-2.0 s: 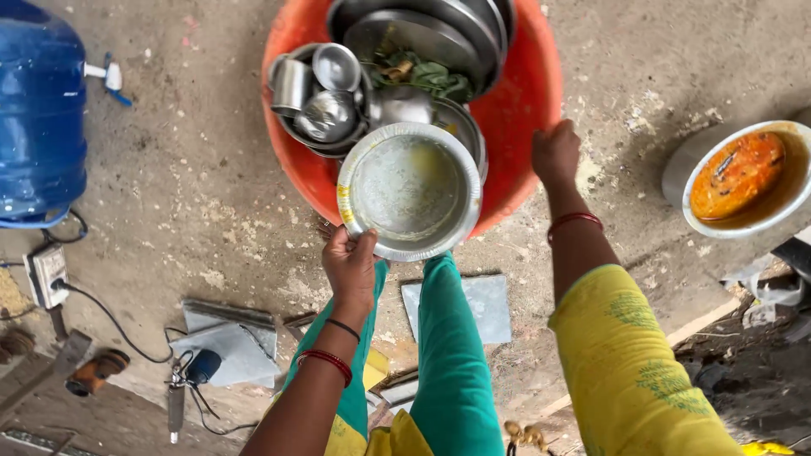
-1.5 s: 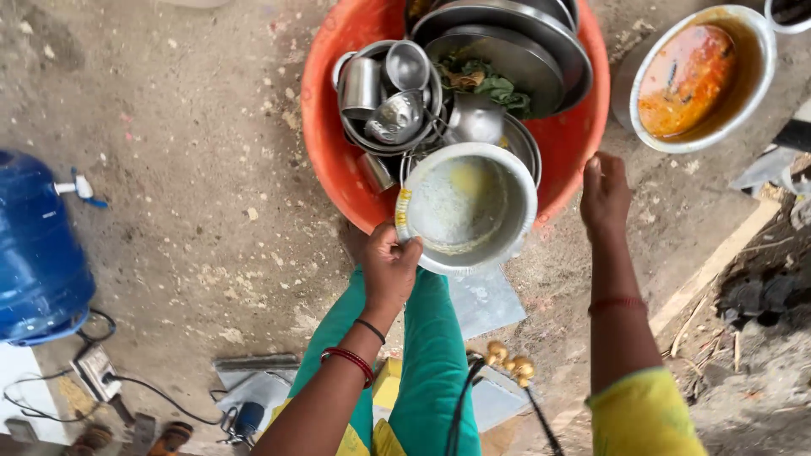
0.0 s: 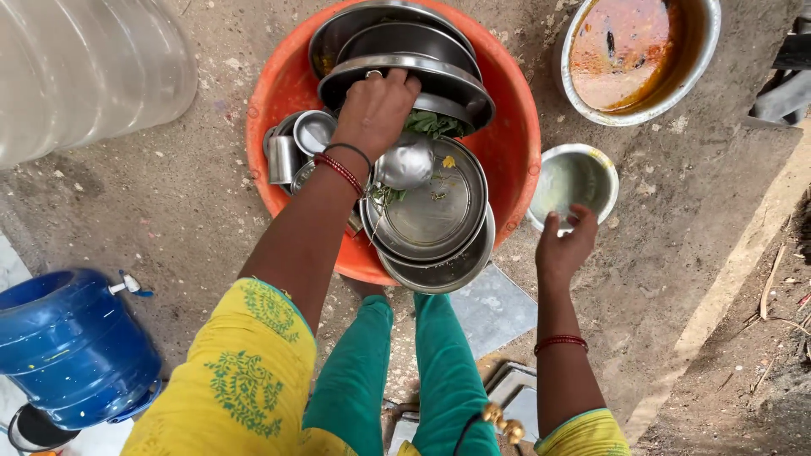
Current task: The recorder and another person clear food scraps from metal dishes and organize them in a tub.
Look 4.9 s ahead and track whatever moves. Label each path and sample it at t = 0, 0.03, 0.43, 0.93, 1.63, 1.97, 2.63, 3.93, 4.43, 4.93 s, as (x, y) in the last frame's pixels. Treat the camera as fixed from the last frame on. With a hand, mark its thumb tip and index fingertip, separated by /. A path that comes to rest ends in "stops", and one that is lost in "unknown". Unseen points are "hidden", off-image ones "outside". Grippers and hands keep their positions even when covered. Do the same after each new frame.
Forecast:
small steel plate: (424, 109) (427, 108) (368, 91) (338, 176) (372, 152) (421, 123) (508, 92) (586, 225) (563, 206) (588, 198)
large steel plate: (418, 76) (418, 76) (418, 76) (418, 76) (418, 76) (418, 76) (418, 76) (418, 76) (422, 87) (390, 48)
long herb stem: hidden hidden hidden hidden (387, 235) (549, 167) (611, 44) stops
handful of green leaves: hidden hidden hidden hidden hidden hidden hidden (402, 109) (402, 109) (431, 125)
left hand: (395, 98)/(403, 88) (395, 97)/(403, 89) (283, 71)/(297, 55) (259, 138)/(262, 135) (276, 142)/(279, 136) (342, 125)/(344, 117) (447, 104)/(443, 91) (478, 176)/(481, 157) (376, 66)/(379, 55) outside/(306, 10)
right hand: (554, 215)/(576, 209) (550, 211)/(571, 203) (449, 189)/(455, 163) (389, 184)/(370, 139) (373, 274)/(388, 267) (623, 98)/(615, 116) (627, 69)/(634, 53) (621, 259)/(625, 252) (573, 240)/(598, 241) (509, 108)/(509, 85)

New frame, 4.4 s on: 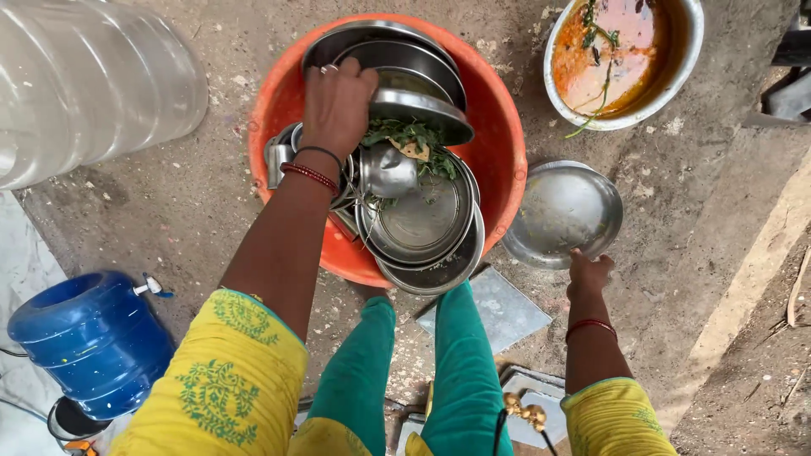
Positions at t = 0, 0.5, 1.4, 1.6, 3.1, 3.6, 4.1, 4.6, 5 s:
large steel plate: (403, 114) (372, 85) (575, 13) (544, 95) (584, 227) (564, 238) stops
shallow steel bowl with yellow residue: hidden hidden (414, 91) (414, 91) (422, 103) (556, 88) (643, 70) (654, 51) (657, 48)
handful of green leaves: (395, 132) (419, 145) (597, 89) (595, 78) stops
left hand: (360, 94)/(362, 84) (291, 45)/(284, 55) (516, 6)/outside (484, 99)/(481, 101) (379, 93)/(387, 82) (491, 55)/(498, 43) (594, 16)/(585, 11) (620, 3)/outside (623, 10)/outside
right hand: (574, 251)/(601, 252) (477, 138)/(473, 118) (601, 103)/(617, 78) (614, 152)/(608, 138) (600, 267)/(635, 272) (530, 120)/(602, 55) (531, 181)/(549, 114) (616, 101)/(629, 75) (583, 113)/(593, 103)

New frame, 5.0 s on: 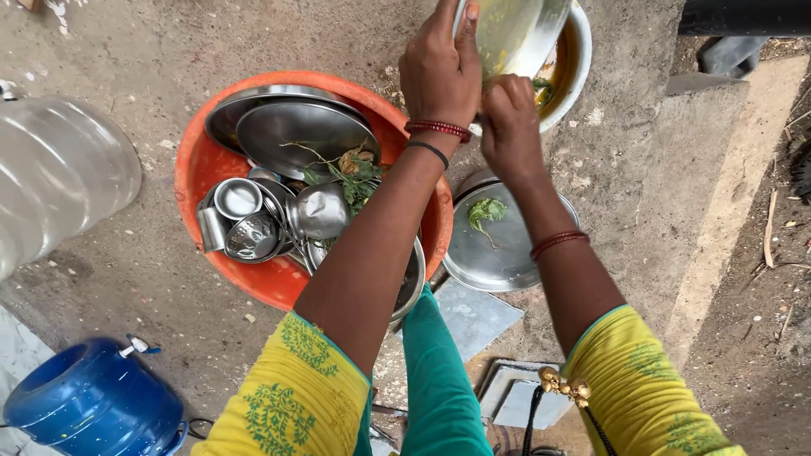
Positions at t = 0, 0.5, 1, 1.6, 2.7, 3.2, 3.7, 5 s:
shallow steel bowl with yellow residue: (513, 44) (510, 179) (440, 256) (497, 242) (479, 296) stops
small round steel pot: (321, 210) (321, 210) (321, 210) (321, 210) (316, 208) (381, 206) (391, 247) (477, 315)
left hand: (473, 9)/outside (472, 187)/(460, 163) (403, 276)/(396, 258) (470, 263)/(457, 246) (319, 275)/(309, 271) (311, 282)/(301, 277) (321, 287)/(329, 258) (341, 251)/(339, 241)
right hand: (482, 109)/(487, 97) (548, 174)/(556, 160) (507, 212)/(517, 193) (555, 118)/(562, 105) (317, 215)/(285, 212) (370, 251)/(369, 241) (380, 255)/(359, 255) (485, 257)/(525, 255)

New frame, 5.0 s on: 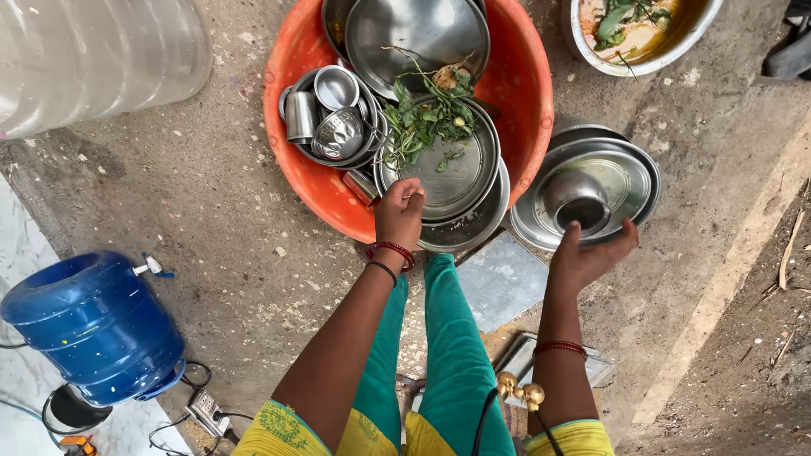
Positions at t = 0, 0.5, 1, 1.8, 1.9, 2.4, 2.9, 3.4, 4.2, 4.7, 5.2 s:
medium steel plate: (417, 42) (417, 42) (417, 42) (449, 42) (472, 55) (474, 160) (597, 232) (643, 274) (672, 235) stops
large steel plate with yellow scraps: (335, 23) (335, 23) (335, 23) (449, 47) (472, 61) (467, 166) (458, 166) (479, 164) (539, 177) (589, 168) (633, 100)
left hand: (423, 191)/(419, 184) (412, 170)/(408, 163) (387, 129)/(383, 126) (369, 117)/(319, 96) (398, 132)/(344, 131) (385, 178)/(406, 195) (395, 182)/(400, 188) (424, 180)/(423, 175) (484, 169)/(471, 163) (525, 123)/(512, 103) (589, 36)/outside
right hand: (572, 225)/(625, 222) (544, 207)/(589, 183) (446, 35)/outside (526, 57)/(522, 49) (547, 92)/(556, 82) (529, 211)/(549, 194) (592, 278)/(602, 272) (557, 291)/(550, 291) (514, 263)/(508, 259) (556, 204)/(543, 171) (659, 73)/(687, 6)

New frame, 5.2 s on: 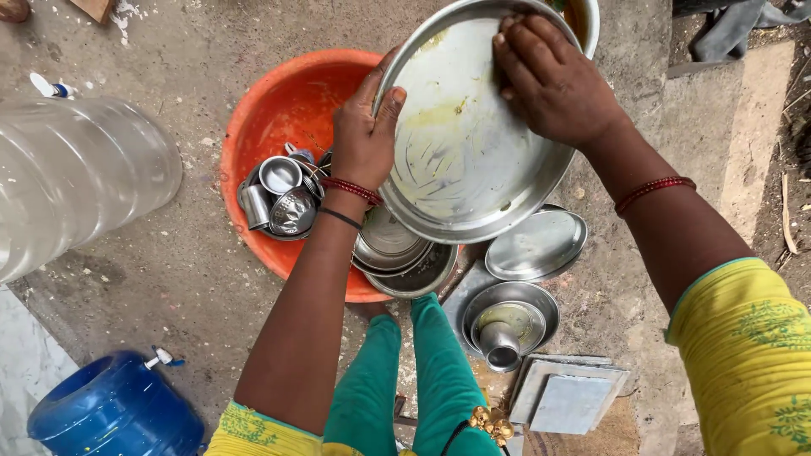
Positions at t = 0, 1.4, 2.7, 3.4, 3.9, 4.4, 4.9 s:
large steel plate with yellow scraps: (475, 120) (512, 174) (546, 233) stops
shallow steel bowl: hidden hidden (413, 217) (441, 195) outside (606, 15) (452, 82)
rimmed steel plate: hidden hidden (419, 224) (450, 197) (582, 1) (596, 33) (452, 78)
bunch of leafy scraps: (365, 171) (365, 171) (397, 186) (469, 148) hidden hidden hidden
small clump of green leaves: hidden hidden hidden (407, 169) (414, 134) (424, 87) (437, 22)
left hand: (406, 87)/(400, 53) (462, 166)/(445, 142) (409, 268)/(395, 263) (407, 259)/(389, 234) (529, 94)/(496, 66) (486, 154)/(468, 136) (392, 130)/(356, 100)
right hand: (501, 91)/(498, 36) (567, 202)/(567, 195) (452, 229)/(457, 222) (454, 271)/(450, 264) (582, 40)/(618, 14) (592, 74)/(633, 70) (418, 214)/(412, 172)

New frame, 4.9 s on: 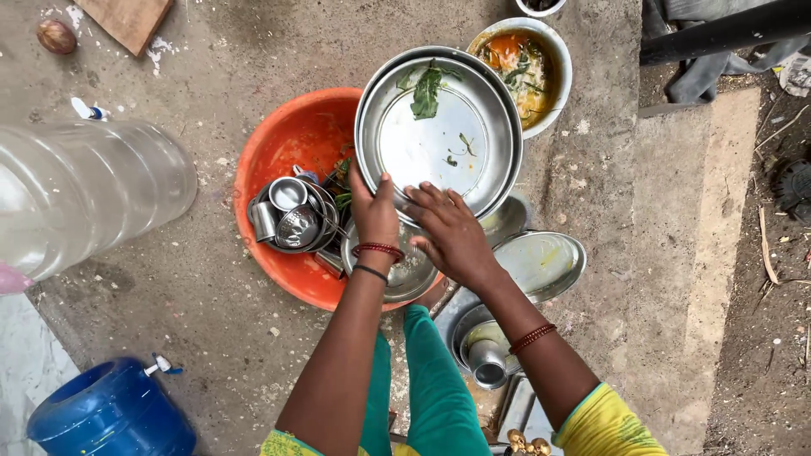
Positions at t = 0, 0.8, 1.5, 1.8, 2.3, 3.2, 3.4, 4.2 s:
shallow steel bowl: (437, 137) (413, 222) (383, 292) (402, 299) (415, 314) (777, 265) (647, 292) (567, 230)
rimmed steel plate: (438, 133) (375, 334) outside outside outside outside (427, 361) (501, 165)
small clump of green leaves: (426, 91) (405, 346) outside outside outside outside (472, 365) (530, 162)
left hand: (389, 173)/(360, 149) (282, 351)/(261, 315) outside outside outside/(279, 419) outside/(314, 404) (340, 376)/(341, 345) (448, 172)/(440, 156)
right hand: (409, 243)/(404, 208) (406, 375)/(429, 337) outside outside outside outside (634, 448)/(634, 429) (564, 209)/(567, 211)

